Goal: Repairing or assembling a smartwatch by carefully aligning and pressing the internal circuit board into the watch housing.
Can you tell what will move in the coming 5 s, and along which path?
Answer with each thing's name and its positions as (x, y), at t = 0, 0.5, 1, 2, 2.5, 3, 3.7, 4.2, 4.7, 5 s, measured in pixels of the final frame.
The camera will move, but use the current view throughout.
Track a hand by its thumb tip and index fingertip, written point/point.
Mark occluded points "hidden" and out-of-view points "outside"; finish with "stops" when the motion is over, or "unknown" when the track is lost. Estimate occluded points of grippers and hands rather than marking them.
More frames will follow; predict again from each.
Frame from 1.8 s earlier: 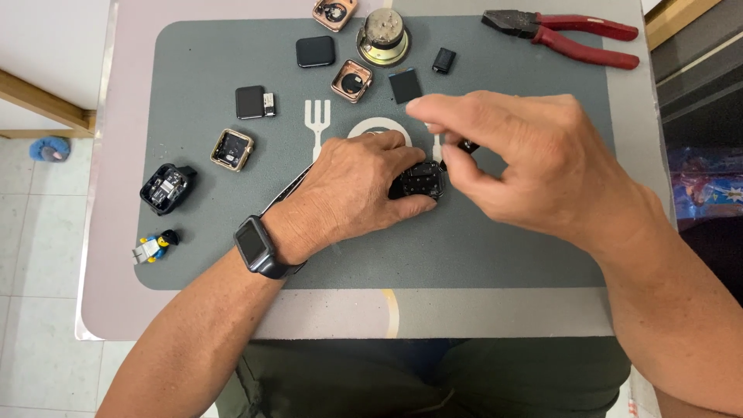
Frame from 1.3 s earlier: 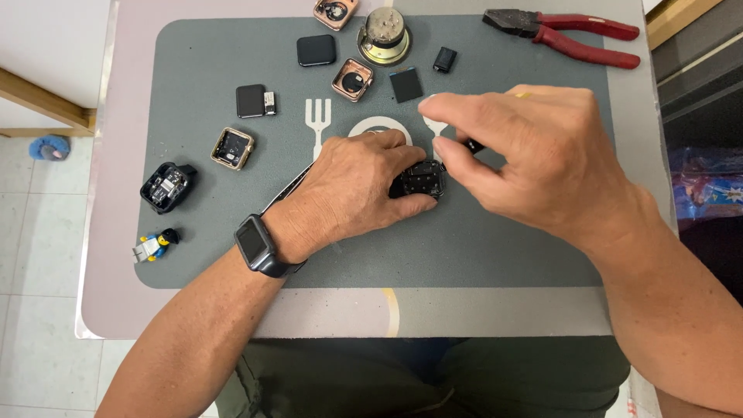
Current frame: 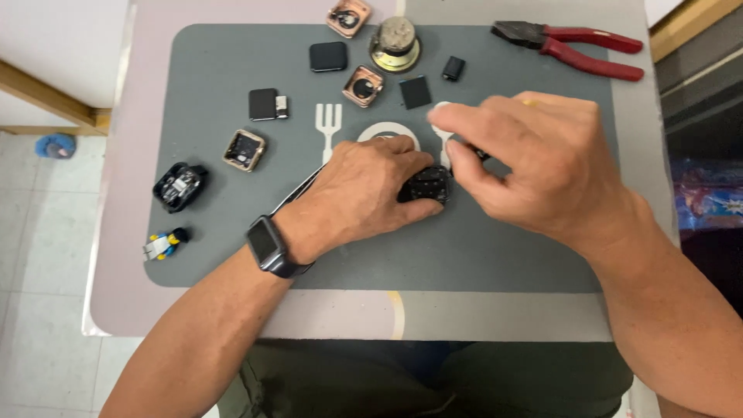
right hand: (469, 122)/(443, 125) (472, 131)/(433, 130) (467, 128)/(432, 120) (469, 137)/(430, 125) (455, 129)/(433, 134) (468, 131)/(431, 126) (469, 136)/(427, 126) (462, 124)/(438, 124) (463, 128)/(437, 121) (462, 127)/(435, 131)

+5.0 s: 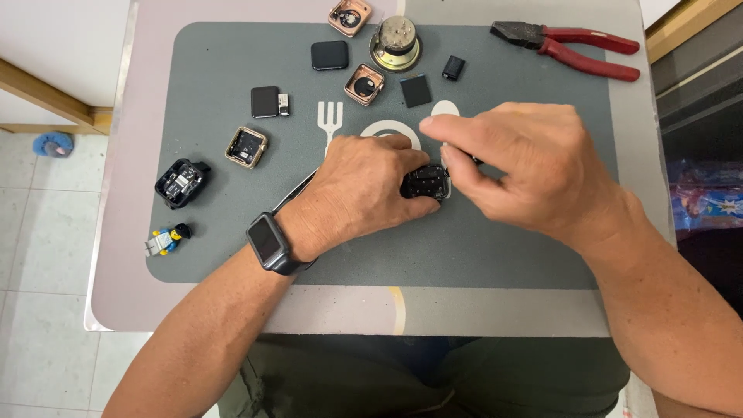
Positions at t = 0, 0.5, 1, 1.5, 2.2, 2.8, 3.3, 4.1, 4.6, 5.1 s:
small black precision screwdriver: (472, 159) (474, 157) (475, 158) (474, 155) (450, 153) (457, 201) (447, 209) (451, 187) (447, 186) (457, 193)
black smartwatch housing with circuit board: (427, 183) (427, 182) (427, 183) (427, 183) (401, 176) (407, 201) stops
left hand: (434, 200)/(408, 179) (434, 201)/(424, 164) (435, 201)/(423, 167) (433, 204)/(426, 160) (417, 198)/(402, 160) (423, 224)/(411, 181) stops
right hand: (462, 126)/(436, 128) (470, 135)/(432, 127) (460, 125)/(438, 129) (476, 141)/(430, 125) (453, 150)/(417, 127) (455, 186)/(427, 167) (458, 174)/(463, 199) (450, 178)/(420, 168) (445, 179)/(414, 160) (454, 184)/(422, 159)

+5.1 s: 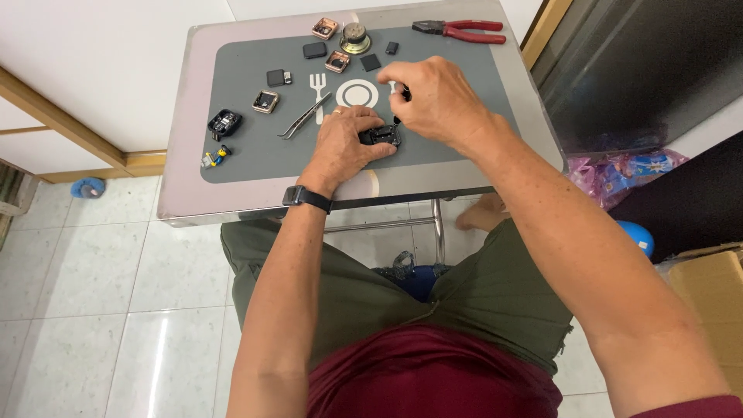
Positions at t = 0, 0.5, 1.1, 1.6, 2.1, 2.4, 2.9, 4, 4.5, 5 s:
small black precision screwdriver: (404, 98) (398, 102) (394, 97) (394, 95) (396, 94) (396, 90) (396, 63) (401, 61) stops
black smartwatch housing with circuit board: (380, 136) (380, 136) (382, 135) (380, 136) (382, 136) (381, 129) (386, 111) stops
left hand: (394, 150)/(382, 126) (394, 149)/(384, 127) (394, 149)/(384, 125) (394, 149)/(384, 125) (395, 148)/(383, 124) (391, 141)/(376, 123) (395, 120)/(382, 103) stops
right hand: (400, 88)/(379, 80) (394, 95)/(364, 85) (394, 97)/(359, 73) (392, 93)/(366, 71) (397, 95)/(363, 71) (393, 90)/(363, 74) (388, 60)/(366, 48) (402, 61)/(372, 38) (394, 53)/(376, 41) (403, 55)/(375, 37)

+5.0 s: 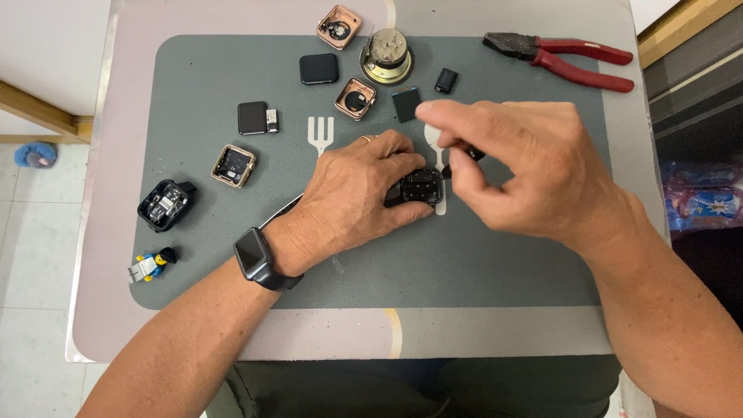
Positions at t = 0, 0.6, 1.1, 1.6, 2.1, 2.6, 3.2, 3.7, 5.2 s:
small black precision screwdriver: (469, 153) (469, 161) (470, 157) (465, 161) (469, 161) (465, 171) (460, 184) (469, 181) hidden
black smartwatch housing with circuit board: (420, 187) (419, 188) (421, 190) (420, 190) (418, 194) (417, 200) (421, 205) (419, 203) (419, 197)
left hand: (428, 208)/(419, 167) (429, 207)/(424, 164) (412, 217)/(419, 168) (414, 217)/(421, 170) (415, 217)/(420, 168) (415, 224)/(424, 186) (416, 225)/(425, 188) (414, 227)/(433, 181) (419, 220)/(428, 174)
right hand: (471, 136)/(428, 113) (466, 136)/(424, 125) (452, 130)/(435, 118) (460, 143)/(423, 123) (461, 135)/(427, 123) (452, 144)/(421, 141) (447, 160)/(417, 142) (442, 156)/(452, 172) (464, 152)/(417, 151)

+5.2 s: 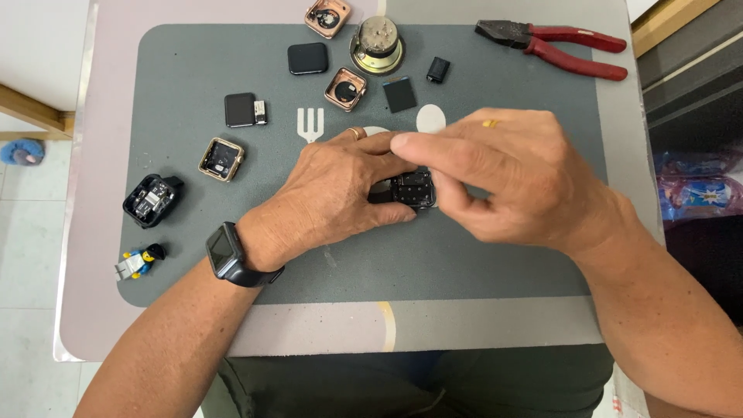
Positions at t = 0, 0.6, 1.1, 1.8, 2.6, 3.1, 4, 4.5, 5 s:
small black precision screwdriver: hidden hidden (453, 172) (439, 178) (450, 174) (461, 170) (460, 162) (461, 168) (452, 169)
right hand: (455, 143)/(407, 142) (455, 148)/(407, 137) (445, 152)/(413, 131) (461, 146)/(413, 134) (449, 154)/(410, 132) (447, 126)/(424, 127) (456, 139)/(413, 127) (444, 139)/(412, 136) (458, 151)/(410, 133)

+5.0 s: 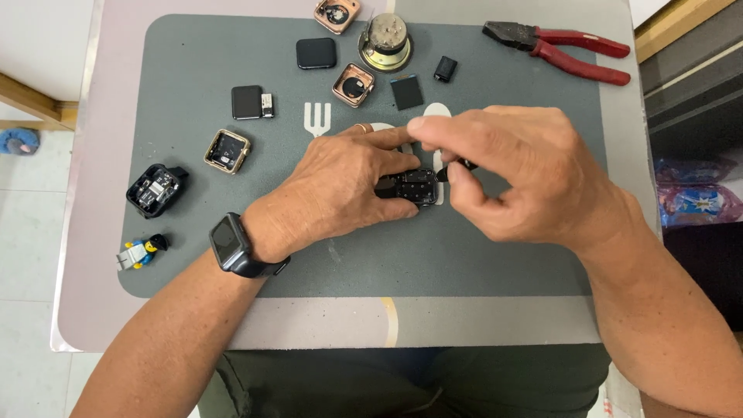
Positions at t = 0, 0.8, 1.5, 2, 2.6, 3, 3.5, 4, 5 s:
small black precision screwdriver: (461, 165) (470, 163) (444, 174) (438, 177) (439, 175) (440, 175) (443, 173) (469, 164) (471, 161)
right hand: (467, 148)/(420, 128) (452, 127)/(435, 129) (463, 139)/(422, 136) (462, 145)/(417, 140) (462, 145)/(416, 137) (454, 130)/(423, 127) (461, 150)/(417, 138) (451, 126)/(432, 122) (455, 127)/(434, 122)

